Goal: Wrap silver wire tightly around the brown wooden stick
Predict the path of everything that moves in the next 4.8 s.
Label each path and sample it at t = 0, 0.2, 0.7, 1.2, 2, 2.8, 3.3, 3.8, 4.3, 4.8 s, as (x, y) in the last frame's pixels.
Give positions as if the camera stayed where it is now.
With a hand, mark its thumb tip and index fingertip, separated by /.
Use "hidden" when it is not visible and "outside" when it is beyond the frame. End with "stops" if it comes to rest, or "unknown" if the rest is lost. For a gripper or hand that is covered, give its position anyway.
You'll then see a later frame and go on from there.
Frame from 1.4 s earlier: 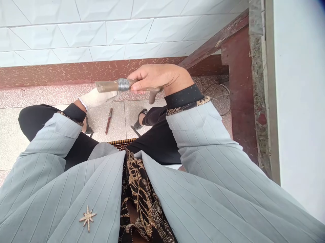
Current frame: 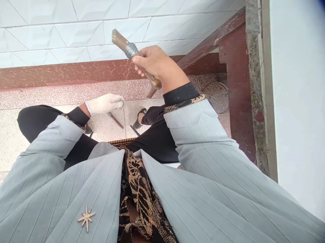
brown wooden stick with bent end: (138, 61) (137, 67) (125, 105) (123, 103) (120, 100) (123, 119) (134, 78) (122, 109) (135, 73) (125, 103)
silver wire: (131, 51) (128, 62) (118, 108) (126, 60) (113, 100) (118, 122) (127, 69) (117, 112) (129, 67) (120, 105)
short reddish-brown rod: (116, 119) (116, 119) (116, 116) (119, 116) (115, 113) (115, 113) (115, 107) (110, 108) (114, 106) (110, 110)
left hand: (123, 104)/(121, 108) (121, 103)/(119, 107) (108, 82)/(108, 89) (115, 105)/(114, 108) (109, 104)/(109, 108) (111, 110)/(110, 113) (110, 110)/(109, 113) (105, 104)/(104, 105) (111, 107)/(110, 112) (109, 107)/(109, 111)
right hand: (126, 60)/(136, 64) (131, 72)/(135, 74) (126, 109)/(130, 108) unknown

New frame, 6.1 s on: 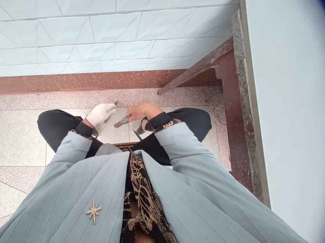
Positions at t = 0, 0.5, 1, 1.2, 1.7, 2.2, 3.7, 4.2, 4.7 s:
brown wooden stick with bent end: (129, 118) (141, 84) (132, 106) (127, 120) (144, 82) (132, 108) (137, 97) (137, 92) (128, 118)
silver wire: (125, 121) (137, 78) (127, 107) (122, 123) (139, 76) (127, 109) (132, 95) (132, 89) (123, 121)
short reddish-brown rod: (111, 111) (111, 110) (110, 112) (110, 113) (109, 113) (106, 121) (106, 121) stops
left hand: (114, 110)/(114, 113) (119, 113)/(118, 117) (119, 114)/(118, 118) (116, 110)/(115, 113) (120, 111)/(118, 115) (116, 108)/(117, 112) (114, 105)/(114, 110) unknown
right hand: (129, 123)/(130, 122) (135, 84)/(137, 90) (131, 111)/(134, 111) (128, 125)/(130, 125) (137, 83)/(141, 89) (132, 112)/(134, 113) (131, 103)/(135, 104) (130, 93)/(136, 96) (127, 124)/(131, 122)

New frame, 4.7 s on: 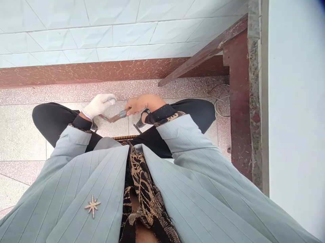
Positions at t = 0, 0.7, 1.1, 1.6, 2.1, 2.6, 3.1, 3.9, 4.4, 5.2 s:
brown wooden stick with bent end: (127, 111) (135, 84) (125, 112) (140, 73) (124, 108) (132, 81) (127, 109) (132, 84) (130, 87) (128, 109)
silver wire: (122, 114) (130, 83) (120, 115) (136, 66) (119, 111) (126, 79) (122, 112) (126, 83) (125, 85) (124, 112)
short reddish-brown rod: (103, 117) (110, 120) (103, 118) (108, 117) (109, 117) (107, 119) (106, 119) (107, 121) (107, 120) (105, 122)
left hand: (114, 102)/(114, 105) (123, 112)/(121, 116) (113, 99)/(113, 103) (117, 105)/(117, 109) (106, 93)/(107, 97) (119, 107)/(117, 111) (112, 100)/(111, 104) (116, 105)/(114, 109) (111, 96)/(113, 101) (109, 97)/(109, 102)
right hand: (126, 117)/(131, 115) (131, 89)/(135, 91) (127, 118)/(130, 117) (134, 71)/(139, 77) (123, 115)/(127, 114) (126, 84)/(129, 86) (128, 114)/(131, 113) (128, 89)/(130, 89) (128, 93)/(131, 94) (130, 113)/(133, 112)

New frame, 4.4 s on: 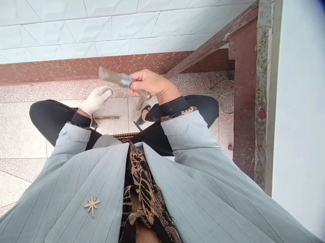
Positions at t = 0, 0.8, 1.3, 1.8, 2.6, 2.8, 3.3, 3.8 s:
brown wooden stick with bent end: (130, 83) (128, 106) (134, 72) (127, 83) (128, 81) (127, 83) (126, 105) (131, 80)
silver wire: (125, 81) (124, 109) (128, 66) (121, 82) (123, 77) (122, 79) (120, 107) (126, 77)
short reddish-brown rod: (107, 117) (105, 120) (110, 120) (110, 123) (109, 118) (109, 119) (109, 119) (112, 117)
left hand: (111, 93)/(113, 98) (108, 94)/(109, 99) (118, 106)/(117, 110) (111, 110)/(111, 113) (111, 106)/(111, 110) (111, 107)/(110, 111) (110, 100)/(110, 102) (114, 104)/(113, 108)
right hand: (127, 89)/(131, 90) (130, 110)/(134, 109) (127, 72)/(134, 77) (125, 88)/(127, 87) (121, 82)/(127, 85) (121, 85)/(126, 87) (126, 111)/(128, 109) (127, 83)/(131, 85)

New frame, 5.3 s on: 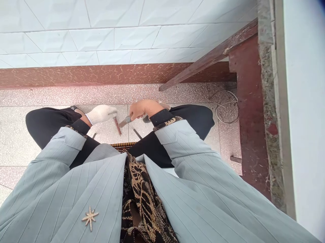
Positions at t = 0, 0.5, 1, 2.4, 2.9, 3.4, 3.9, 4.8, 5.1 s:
brown wooden stick with bent end: (132, 117) (133, 87) (131, 110) (131, 105) (129, 92) (131, 90) (125, 112) (121, 117) (132, 85)
silver wire: (128, 119) (127, 82) (126, 111) (127, 106) (123, 89) (126, 89) (120, 114) (115, 119) (127, 79)
short reddish-brown rod: (117, 125) (117, 123) hidden (116, 124) (113, 120) (99, 128) (120, 121) (105, 128) (106, 125)
right hand: (132, 121)/(135, 120) (125, 85)/(129, 90) (130, 114)/(133, 114) (130, 110)/(133, 108) (122, 96)/(128, 98) (127, 94)/(130, 96) (124, 116)/(128, 116) (122, 120)/(126, 120) (125, 84)/(132, 91)

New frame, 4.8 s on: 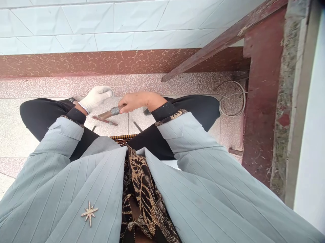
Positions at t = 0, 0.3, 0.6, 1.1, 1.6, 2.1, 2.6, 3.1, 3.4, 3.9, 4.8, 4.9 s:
brown wooden stick with bent end: (121, 109) (134, 73) (128, 91) (134, 72) (130, 93) (137, 69) (133, 87) (125, 88) (131, 70) (129, 106) (130, 67) (127, 66)
silver wire: (115, 111) (128, 66) (123, 90) (128, 66) (125, 93) (132, 63) (128, 87) (118, 87) (125, 67) (124, 109) (122, 60) (120, 61)
short reddish-brown rod: (105, 121) (105, 118) (105, 117) (106, 117) (108, 118) (109, 119) (111, 119) (111, 119) (113, 119) (115, 118) (113, 114) (114, 112)
left hand: (111, 94)/(111, 97) (115, 98)/(114, 102) (115, 101)/(115, 104) (114, 96)/(113, 101) (115, 100)/(115, 104) (115, 99)/(115, 103) (114, 99)/(115, 102) (113, 95)/(112, 99) (117, 104)/(117, 107) (110, 97)/(111, 100) (111, 91)/(109, 98) (109, 92)/(108, 98)
right hand: (122, 112)/(126, 112) (126, 72)/(133, 80) (126, 96)/(129, 96) (127, 74)/(133, 80) (129, 99)/(132, 99) (132, 69)/(137, 75) (131, 92)/(134, 92) (122, 95)/(127, 95) (126, 75)/(132, 78) (131, 110)/(135, 109) (118, 68)/(129, 73) (117, 70)/(127, 74)

